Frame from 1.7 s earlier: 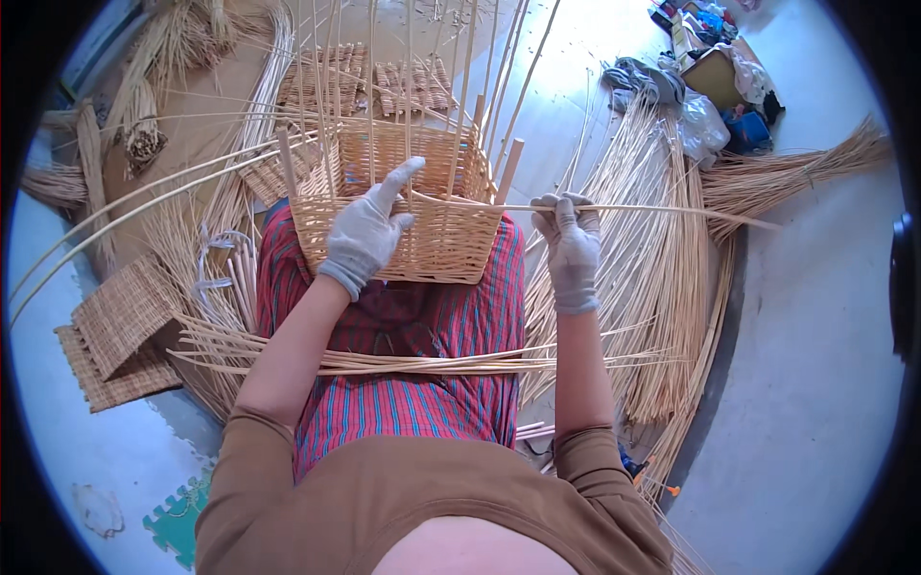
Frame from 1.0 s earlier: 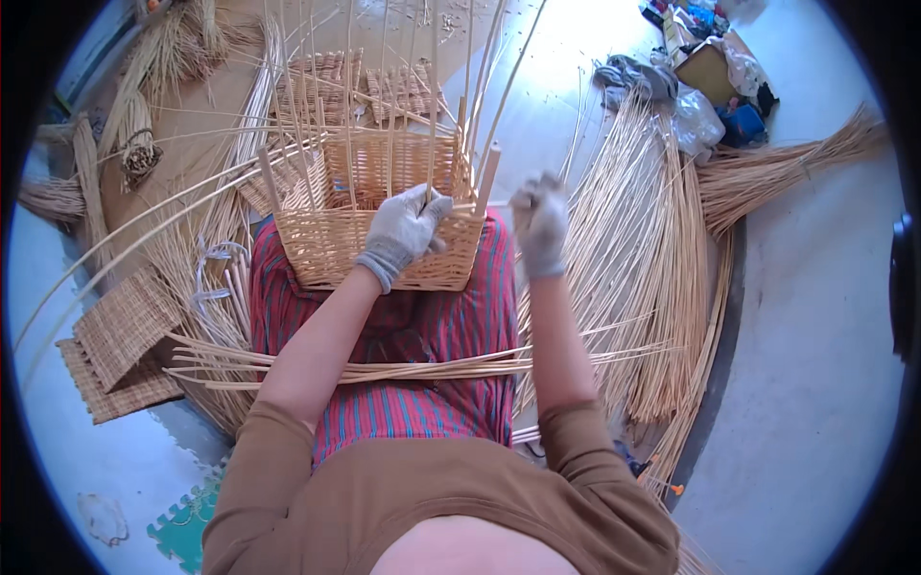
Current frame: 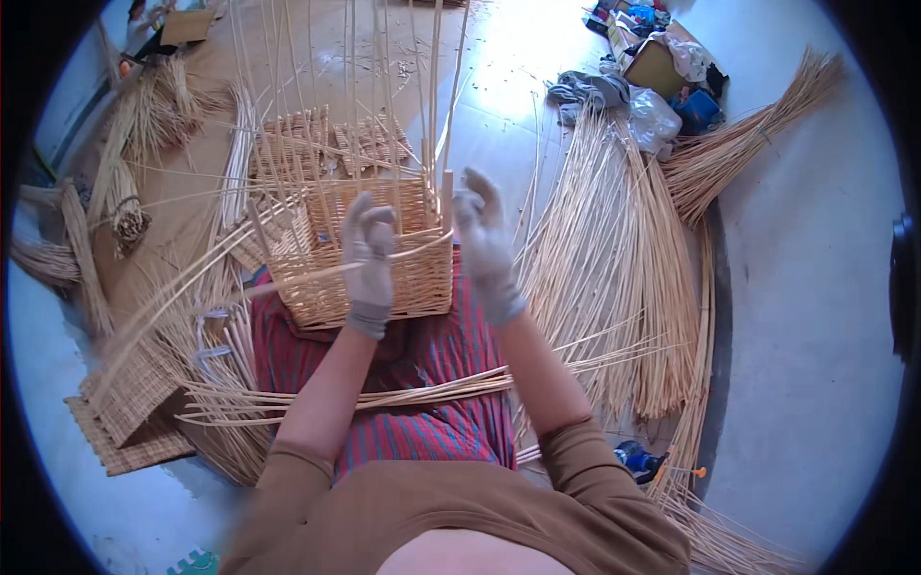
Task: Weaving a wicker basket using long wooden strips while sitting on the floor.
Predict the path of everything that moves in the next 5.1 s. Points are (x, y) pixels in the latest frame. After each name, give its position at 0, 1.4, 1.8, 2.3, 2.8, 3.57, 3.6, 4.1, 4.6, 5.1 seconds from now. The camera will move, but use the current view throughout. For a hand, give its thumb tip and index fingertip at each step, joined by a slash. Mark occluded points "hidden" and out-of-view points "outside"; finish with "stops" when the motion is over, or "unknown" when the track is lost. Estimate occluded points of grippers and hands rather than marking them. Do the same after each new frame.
wicker basket: (360, 247) (381, 241) (381, 241) (381, 241) (381, 241) (380, 236) (382, 236) (381, 238) (376, 240) (368, 242)
long wicker strip: hidden (381, 382) (362, 375) (469, 257) (545, 213) (541, 242) (543, 242) (438, 151) (513, 237) (508, 239)
left hand: (378, 224)/(373, 198) (293, 343)/(292, 325) (256, 367)/(249, 367) (330, 283)/(337, 270) (354, 274)/(355, 279) (393, 209)/(388, 213) (402, 207)/(395, 220) (404, 228)/(399, 238) (405, 231)/(403, 232) (263, 315)/(260, 310)
right hand: (458, 188)/(459, 175) (409, 365)/(414, 363) (382, 408)/(369, 394) (505, 251)/(496, 241) (481, 228)/(488, 219) (517, 240)/(516, 235) (518, 239)/(516, 234) (426, 138)/(432, 102) (488, 247)/(477, 250) (433, 322)/(434, 314)

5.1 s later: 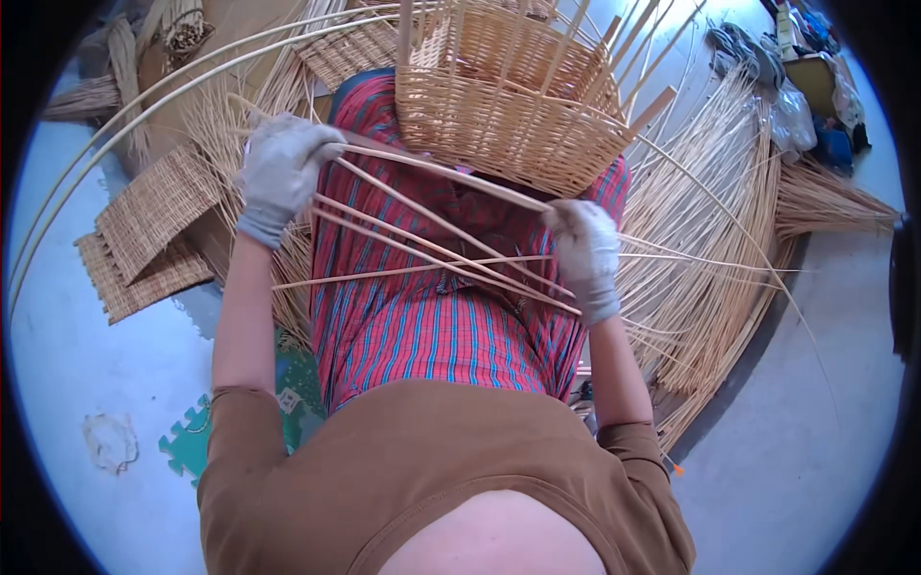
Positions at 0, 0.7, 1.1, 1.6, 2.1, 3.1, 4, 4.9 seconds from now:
long wicker strip: (688, 175) (688, 175) (688, 175) (688, 175) (688, 175) (688, 175) (711, 195) (690, 200)
long wicker strip: (497, 191) (489, 199) (523, 197) (513, 202) (591, 241) (622, 86) (694, 187) (688, 162)
left hand: (342, 147)/(339, 141) (395, 182)/(404, 148) (461, 174)/(469, 151) (455, 178)/(448, 167) (497, 196)/(507, 188) (525, 91)/(518, 100) (575, 71)/(572, 52) (611, 148)/(644, 92)
right hand: (548, 214)/(553, 205) (539, 210)/(541, 205) (563, 210)/(566, 201) (530, 260)/(524, 244) (533, 213)/(521, 189) (622, 92)/(632, 77) (688, 169)/(692, 164) (720, 161)/(720, 146)

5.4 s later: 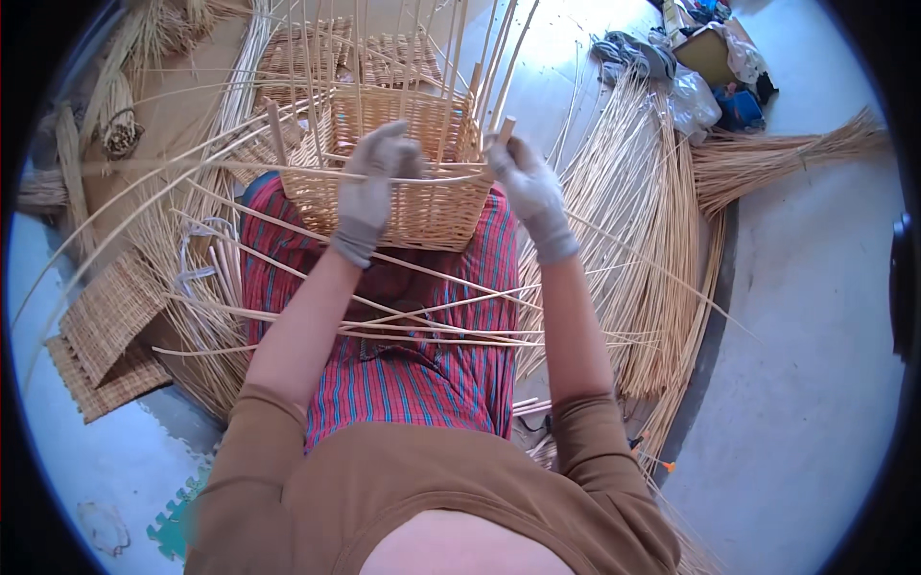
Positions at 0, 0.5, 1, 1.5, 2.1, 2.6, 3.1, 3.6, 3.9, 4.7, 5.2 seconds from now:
long wicker strip: (324, 172) (387, 245) stops
long wicker strip: hidden (428, 327) (428, 327) (385, 277) (512, 187) (515, 197) (516, 173) (412, 49) (402, 17) (573, 200) (556, 246)
left hand: (393, 145)/(401, 123) (548, 197)/(563, 148) (236, 251)/(235, 235) (256, 264)/(257, 256) (299, 179)/(285, 145) (299, 183)/(288, 154) (342, 187)/(345, 146) (351, 167)/(349, 170) (353, 168)/(351, 173) (348, 175)/(351, 162) (350, 175)/(337, 127)
right hand: (480, 154)/(506, 132) (506, 153)/(520, 135) (437, 223)/(447, 200) (343, 336)/(338, 307) (495, 182)/(490, 177) (481, 188)/(481, 184) (484, 164)/(479, 162) (373, 58)/(375, 15) (376, 36)/outside (500, 183)/(511, 171) (412, 193)/(419, 186)

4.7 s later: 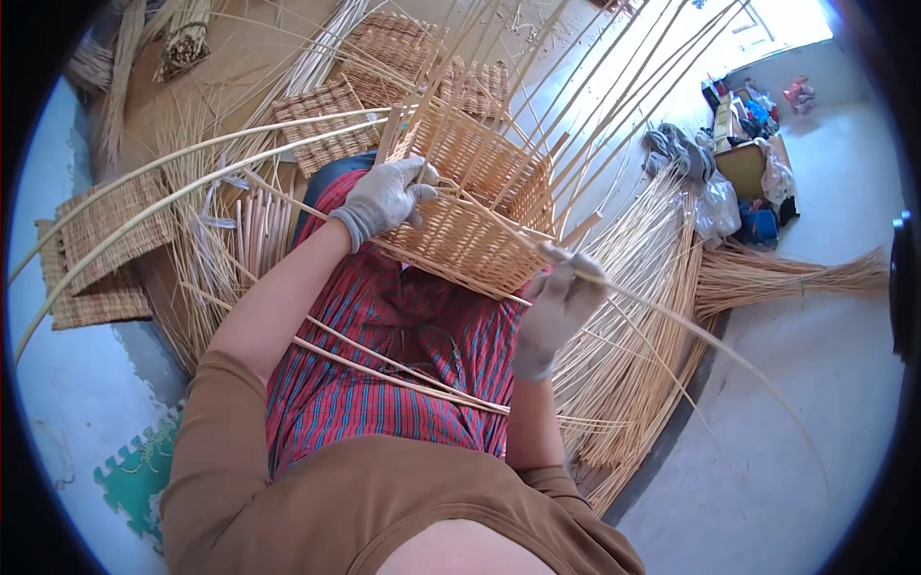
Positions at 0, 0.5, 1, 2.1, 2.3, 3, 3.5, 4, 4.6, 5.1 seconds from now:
long wicker strip: (612, 286) (586, 322) (639, 314) (567, 270) (570, 251) (528, 141) (598, 254) (588, 129) (591, 151) (630, 279)
left hand: (430, 193)/(435, 182) (432, 195)/(435, 143) (421, 229)/(435, 189) (383, 177)/(380, 144) (384, 173)/(386, 139) (431, 186)/(428, 191) (433, 175)/(429, 170) (509, 201)/(497, 212) (517, 202)/(509, 208) (534, 200)/(500, 200)
right hand: (574, 260)/(586, 253) (494, 239)/(503, 236) (636, 305)/(641, 299) (525, 241)/(529, 242) (530, 226)/(528, 229) (511, 148)/(527, 121) (543, 237)/(549, 226) (563, 157)/(588, 130) (552, 174)/(612, 159) (590, 262)/(582, 258)

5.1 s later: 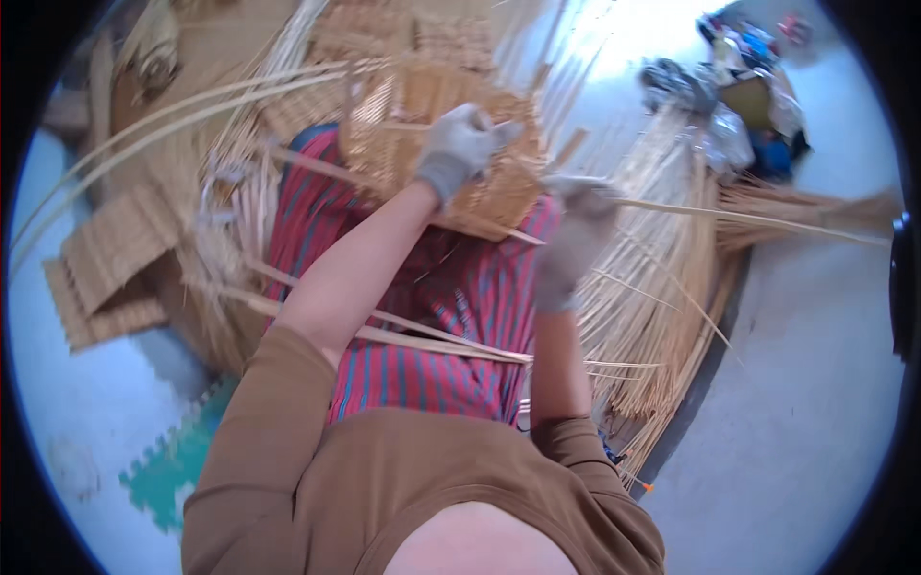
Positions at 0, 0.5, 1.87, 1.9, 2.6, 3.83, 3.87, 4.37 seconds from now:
wicker basket: (443, 147) (448, 157) (457, 139) (458, 140) (458, 135) (466, 149) (464, 147) (454, 141)
long wicker strip: (460, 341) (422, 292) (380, 360) (385, 356) (539, 225) (184, 144) (187, 146) (171, 164)
left hand: (523, 132)/(488, 138) (347, 254)/(354, 239) (347, 128)/(352, 106) (356, 130)/(360, 107) (346, 51)/(361, 105) (365, 131)/(355, 92) (362, 127)/(352, 88) (349, 68)/(361, 51)
right hand: (591, 187)/(583, 186) (451, 306)/(451, 304) (269, 262)/(272, 212) (275, 251)/(280, 205) (456, 168)/(460, 181) (199, 153)/(209, 131) (196, 175)/(204, 154) (188, 164)/(206, 148)

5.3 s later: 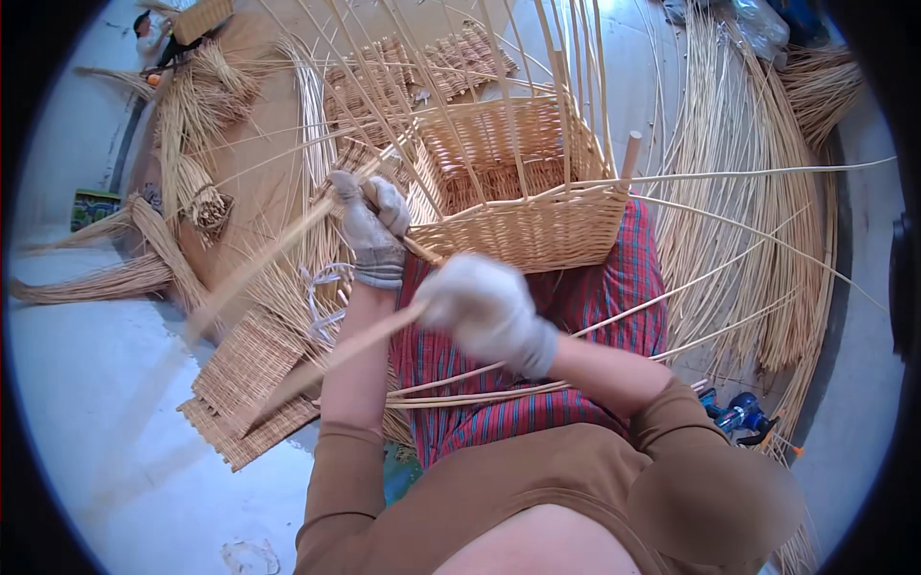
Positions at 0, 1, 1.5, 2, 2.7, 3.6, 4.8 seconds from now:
wicker basket: (511, 187) (515, 198) (502, 196) (500, 209) (498, 198) (500, 198) (532, 123)
long wicker strip: (396, 322) (364, 98) (606, 179) (667, 181) (683, 200) (675, 129) hidden
left hand: (328, 176)/(383, 204) (441, 205)/(425, 205) (447, 190)/(419, 208) (424, 201)/(414, 193) (510, 179)/(497, 189) (577, 176)/(565, 173) unknown
right hand: (430, 304)/(429, 298) (398, 108)/(380, 87) (582, 187)/(555, 176) (620, 180)/(626, 168) (639, 181)/(644, 162) (708, 103)/(772, 76) unknown

